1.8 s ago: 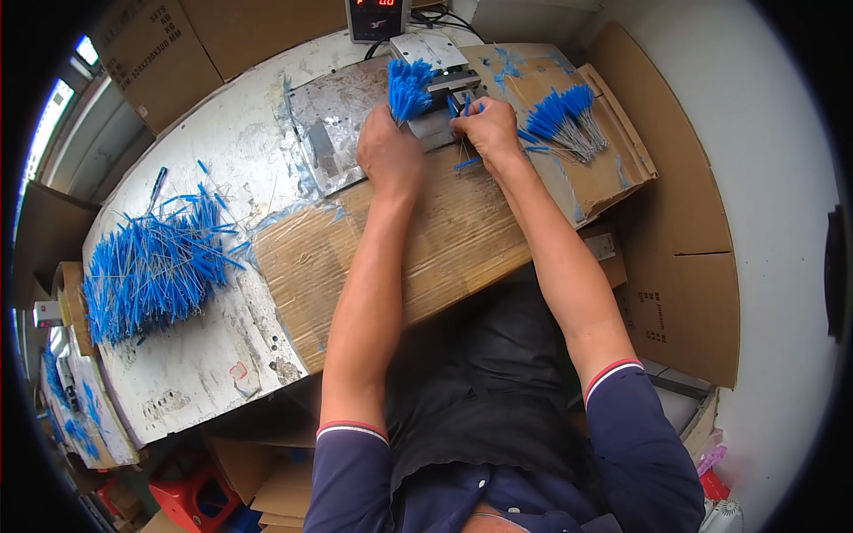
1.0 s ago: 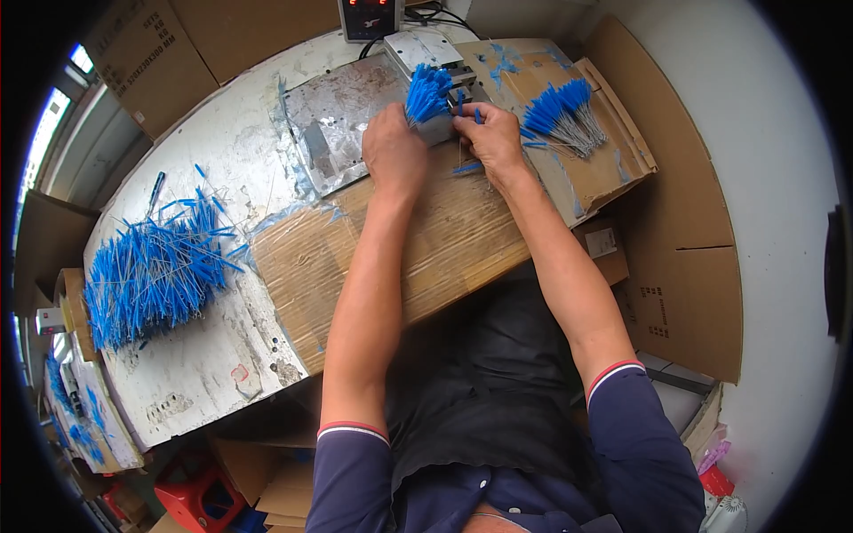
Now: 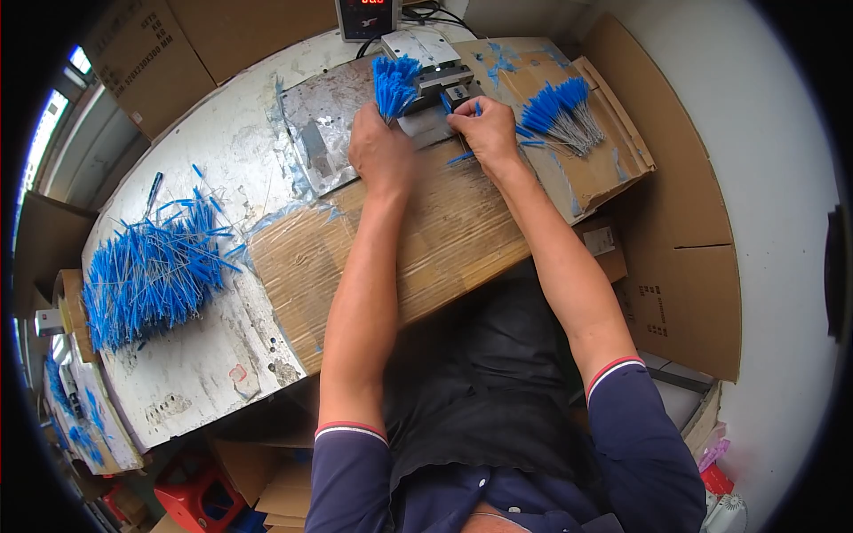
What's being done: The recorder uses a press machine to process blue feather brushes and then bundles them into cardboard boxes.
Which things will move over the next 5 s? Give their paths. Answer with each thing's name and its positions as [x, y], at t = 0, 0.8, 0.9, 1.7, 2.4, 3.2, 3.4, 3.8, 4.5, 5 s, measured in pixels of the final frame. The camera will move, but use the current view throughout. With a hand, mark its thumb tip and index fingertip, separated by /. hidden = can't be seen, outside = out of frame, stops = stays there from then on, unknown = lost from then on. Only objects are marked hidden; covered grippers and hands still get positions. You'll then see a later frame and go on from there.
bundle of blue brushes: [393, 91] [424, 98] [425, 98] [401, 92] [389, 91] [424, 97] [424, 98] [424, 103] [384, 92] [408, 91]
single blue brush: [460, 159] [460, 159] [460, 159] [460, 159] [460, 159] [459, 152] [459, 151] [459, 148] [448, 105] [444, 98]
single blue brush: [477, 108] hidden hidden [479, 123] [447, 106] hidden hidden hidden hidden hidden
left hand: [387, 122]/[382, 114] [405, 122]/[401, 112] [405, 122]/[401, 112] [394, 119]/[392, 113] [388, 117]/[381, 113] [406, 125]/[399, 110] [408, 126]/[400, 113] [401, 125]/[397, 121] [386, 118]/[380, 114] [398, 116]/[390, 108]
right hand: [447, 118]/[455, 117] [478, 119]/[485, 110] [486, 121]/[495, 111] [498, 145]/[500, 148] [454, 120]/[458, 123] [432, 151]/[448, 154] [428, 152]/[445, 149] [458, 164]/[466, 163] [453, 115]/[455, 120] [452, 105]/[457, 110]

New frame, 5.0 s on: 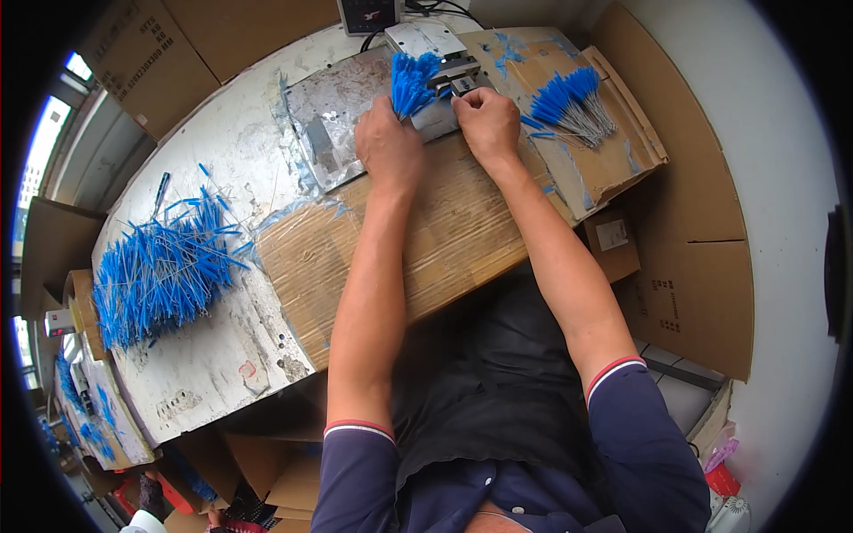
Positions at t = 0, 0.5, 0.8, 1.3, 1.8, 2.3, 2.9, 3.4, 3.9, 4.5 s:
bundle of blue brushes: [411, 88] [456, 104] [451, 85] [428, 121] [419, 136] [412, 154] [431, 230] [333, 320] [214, 398] [154, 469]
left hand: [401, 114]/[393, 106] [433, 120]/[429, 116] [430, 103]/[429, 100] [440, 145]/[435, 133] [442, 137]/[442, 136] [436, 158]/[435, 155] [455, 252]/[452, 253] [363, 339]/[372, 345] [232, 427]/[227, 427] [171, 464]/[174, 473]
right hand: [457, 101]/[462, 105] [483, 93]/[487, 95] [492, 78]/[493, 80] [419, 58]/[398, 77] [394, 127]/[385, 112] [390, 152]/[381, 124] [396, 187]/[409, 193] [394, 189]/[389, 197] [388, 199]/[388, 202] [404, 201]/[403, 201]

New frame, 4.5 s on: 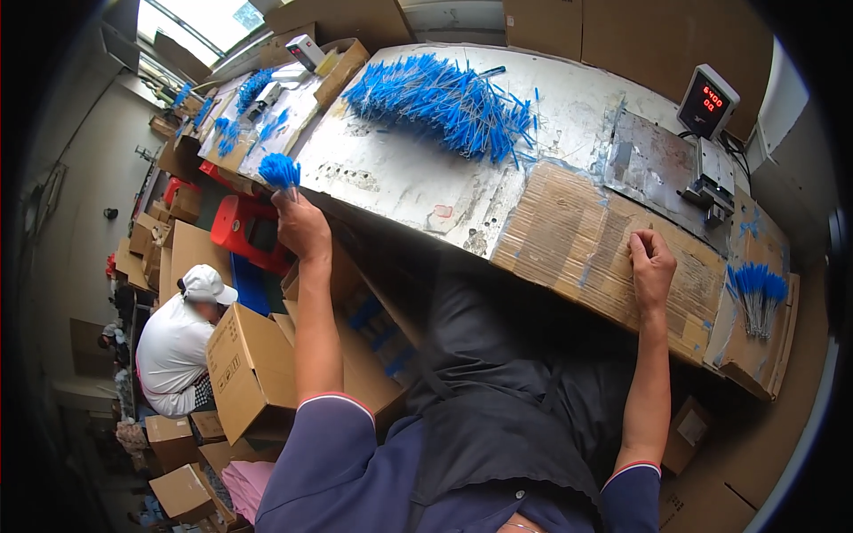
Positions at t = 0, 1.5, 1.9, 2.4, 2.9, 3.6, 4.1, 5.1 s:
bundle of blue brushes: [281, 176] [489, 251] [377, 217] [383, 211] [365, 223] [489, 270] [544, 297] [531, 357]
left hand: [298, 190]/[289, 196] [474, 276]/[463, 260] [359, 234]/[354, 234] [394, 223]/[390, 225] [351, 242]/[347, 244] [514, 279]/[509, 289] [548, 334]/[540, 339] [522, 342]/[529, 318]
right hand: [635, 237]/[634, 237] [493, 253]/[510, 217] [549, 236]/[553, 222] [536, 231]/[537, 224] [523, 239]/[520, 240] [479, 240]/[476, 233] [530, 315]/[517, 297] [520, 369]/[509, 356]

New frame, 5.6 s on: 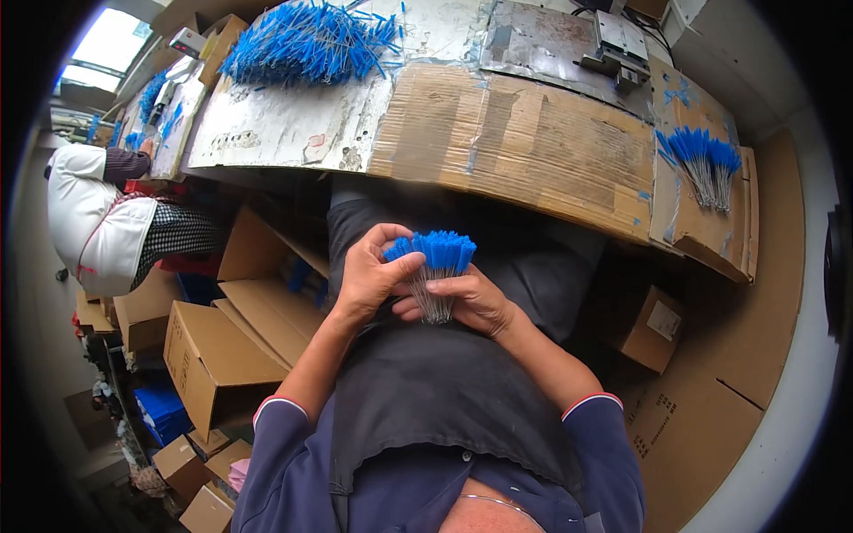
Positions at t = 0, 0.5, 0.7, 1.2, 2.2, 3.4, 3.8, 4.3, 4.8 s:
bundle of blue brushes: [436, 268] [410, 275] [405, 263] [399, 274] [404, 277] [387, 274] [345, 277] [350, 297] [323, 288]
left hand: [417, 255]/[413, 232] [390, 266]/[395, 252] [384, 249]/[393, 237] [384, 271]/[387, 245] [391, 275]/[388, 257] [391, 271]/[383, 261] [337, 256]/[343, 260] [362, 312]/[346, 275] [339, 295]/[326, 287]
right hand: [429, 285]/[404, 261] [401, 291]/[392, 288] [395, 278]/[390, 274] [390, 286]/[379, 277] [396, 288]/[391, 278] [388, 303]/[392, 293] [352, 302]/[365, 302] [354, 305]/[361, 307] [296, 274]/[304, 268]

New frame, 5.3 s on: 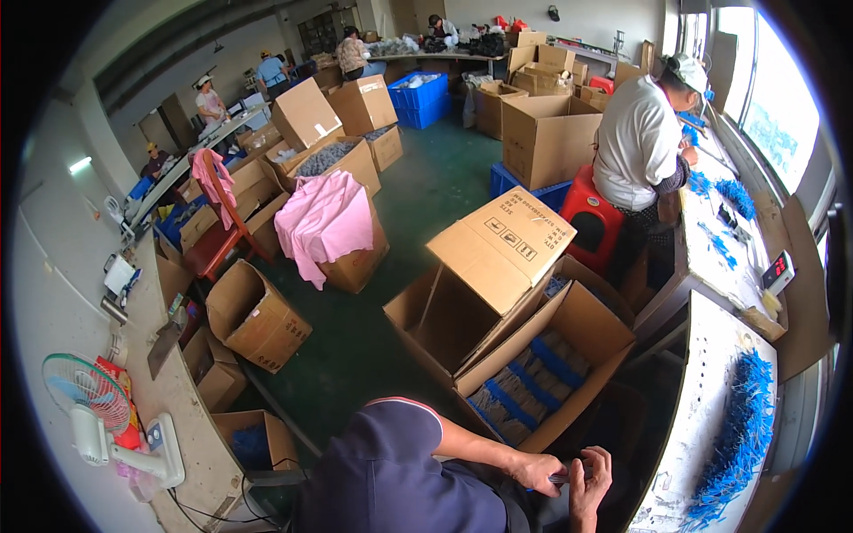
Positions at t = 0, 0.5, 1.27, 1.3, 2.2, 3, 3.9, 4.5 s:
bundle of blue brushes: [560, 477] [558, 504] [567, 484] [564, 473] [531, 393] [534, 376] hidden hidden
left hand: [555, 495]/[558, 485] [547, 523]/[546, 516] [552, 492]/[553, 487] [553, 482]/[552, 479] [538, 399]/[533, 394] [545, 384]/[537, 371] [509, 458]/[500, 456] [508, 442]/[503, 438]
right hand: [582, 456]/[587, 455] [578, 490]/[573, 507] [601, 496]/[595, 504] [611, 500]/[604, 504] outside outside outside outside

